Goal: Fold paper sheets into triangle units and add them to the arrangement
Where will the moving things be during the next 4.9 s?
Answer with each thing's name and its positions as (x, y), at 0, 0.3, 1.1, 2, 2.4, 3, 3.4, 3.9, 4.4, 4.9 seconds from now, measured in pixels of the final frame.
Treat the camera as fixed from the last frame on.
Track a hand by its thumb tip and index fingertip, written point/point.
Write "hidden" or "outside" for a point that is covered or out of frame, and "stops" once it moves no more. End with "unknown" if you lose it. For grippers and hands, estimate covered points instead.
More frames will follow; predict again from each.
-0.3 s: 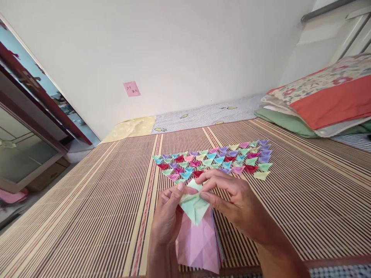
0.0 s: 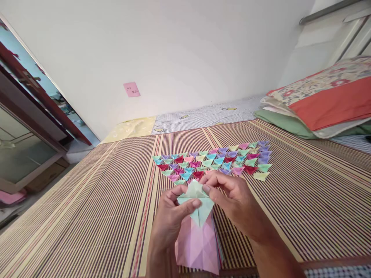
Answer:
pale green origami paper: (198, 202) (197, 203) (200, 206) (203, 208) (203, 209) (203, 208) (204, 208) (204, 204) stops
left hand: (199, 199)/(196, 197) (197, 192)/(197, 202) (197, 191)/(201, 208) (202, 194)/(203, 212) (209, 199)/(202, 215) (207, 201)/(202, 218) (208, 202)/(202, 218) (207, 198)/(200, 208) (205, 196)/(195, 205) (207, 193)/(194, 200)
right hand: (204, 185)/(207, 198) (201, 192)/(203, 187) (205, 192)/(209, 195) (206, 190)/(213, 197) (207, 191)/(215, 198) (205, 191)/(208, 196) (206, 191)/(210, 199) (207, 188)/(210, 196) (209, 185)/(212, 194) (209, 183)/(213, 193)

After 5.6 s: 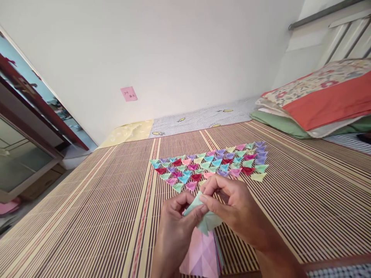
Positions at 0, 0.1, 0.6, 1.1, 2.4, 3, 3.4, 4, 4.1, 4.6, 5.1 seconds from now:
pale green origami paper: (203, 212) (202, 212) (192, 199) (198, 203) (196, 202) (208, 204) (189, 179) (197, 186) (194, 188) (187, 187) (187, 187)
left hand: (211, 207)/(203, 216) (205, 201)/(198, 215) (187, 192)/(186, 202) (200, 196)/(199, 206) (195, 192)/(196, 194) (199, 204)/(195, 214) (183, 188)/(183, 194) (197, 193)/(192, 192) (196, 193)/(191, 191) (193, 192)/(185, 186) (193, 191)/(190, 192)
right hand: (200, 195)/(208, 203) (199, 194)/(202, 194) (193, 189)/(197, 195) (198, 189)/(196, 192) (195, 191)/(203, 201) (208, 180)/(209, 188) (191, 191)/(189, 184) (200, 190)/(206, 197) (200, 189)/(209, 199) (197, 190)/(198, 193) (200, 183)/(198, 179)

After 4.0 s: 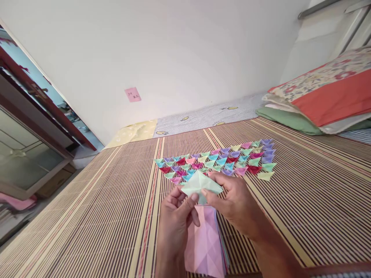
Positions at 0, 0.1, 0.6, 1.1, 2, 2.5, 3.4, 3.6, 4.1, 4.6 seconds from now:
pale green origami paper: (201, 185) (198, 187) (191, 186) (191, 186) (198, 189) (199, 189) (198, 190) (197, 190) (194, 196) (195, 195)
left hand: (201, 192)/(196, 191) (200, 192)/(195, 190) (197, 191)/(189, 185) (197, 190)/(194, 190) (200, 191)/(201, 189) (202, 192)/(204, 189) (200, 192)/(202, 189) (200, 194)/(199, 192) (200, 197)/(196, 204) (198, 195)/(198, 188)
right hand: (204, 188)/(210, 196) (204, 188)/(213, 197) (201, 189)/(202, 192) (204, 182)/(202, 178) (208, 184)/(210, 186) (208, 184)/(211, 190) (206, 183)/(211, 192) (206, 185)/(211, 194) (201, 191)/(206, 199) (201, 188)/(204, 196)

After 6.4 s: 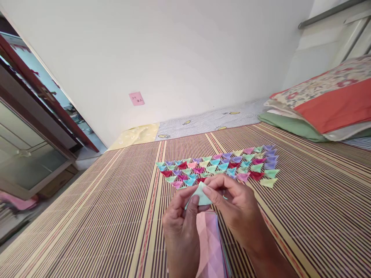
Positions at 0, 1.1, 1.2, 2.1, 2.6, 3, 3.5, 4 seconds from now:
pale green origami paper: (201, 195) (203, 194) (204, 192) (201, 201) (200, 203) (195, 198) (195, 204) (195, 200)
left hand: (197, 195)/(197, 187) (208, 198)/(196, 184) (207, 195)/(202, 190) (209, 201)/(203, 208) (207, 202)/(205, 215) (197, 197)/(196, 207) (189, 196)/(188, 201) (189, 195)/(188, 200)
right hand: (205, 186)/(208, 198) (208, 183)/(212, 193) (211, 182)/(214, 190) (202, 192)/(208, 202) (202, 191)/(204, 191) (201, 188)/(198, 188) (196, 197)/(198, 200) (202, 185)/(201, 192)

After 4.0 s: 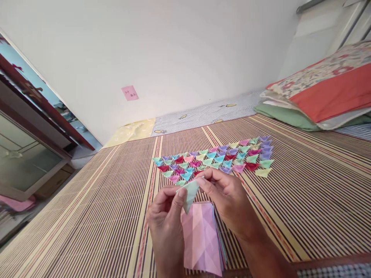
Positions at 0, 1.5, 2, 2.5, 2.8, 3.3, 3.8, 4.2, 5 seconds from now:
pale green origami paper: (190, 193) (198, 189) (206, 196) (196, 188) (186, 186) (185, 187) (199, 192) (194, 194) (185, 191)
left hand: (184, 189)/(183, 194) (192, 189)/(194, 202) (203, 196)/(203, 207) (191, 189)/(191, 200) (185, 187)/(184, 194) (182, 186)/(184, 193) (195, 188)/(195, 197) (190, 188)/(190, 196) (180, 184)/(183, 177)
right hand: (197, 178)/(195, 185) (195, 177)/(203, 197) (201, 172)/(200, 188) (194, 181)/(200, 195) (191, 186)/(196, 198) (197, 195)/(194, 197) (206, 173)/(209, 184) (194, 186)/(194, 191) (190, 192)/(189, 192)

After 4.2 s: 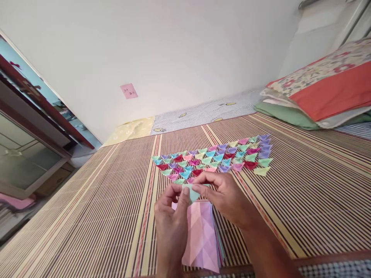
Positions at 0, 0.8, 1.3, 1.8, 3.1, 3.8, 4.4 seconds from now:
pale green origami paper: (192, 192) (183, 189) (190, 186) (186, 188) (185, 188) (188, 190) (188, 196)
left hand: (188, 187)/(189, 194) (178, 182)/(181, 176) (183, 182)/(186, 182) (183, 186)/(184, 183) (177, 179)/(180, 172) (187, 183)/(191, 194) (193, 188)/(196, 205)
right hand: (192, 184)/(192, 189) (188, 191)/(187, 190) (194, 184)/(185, 187) (190, 184)/(178, 182) (190, 181)/(186, 180) (194, 176)/(193, 186) (191, 184)/(188, 195)

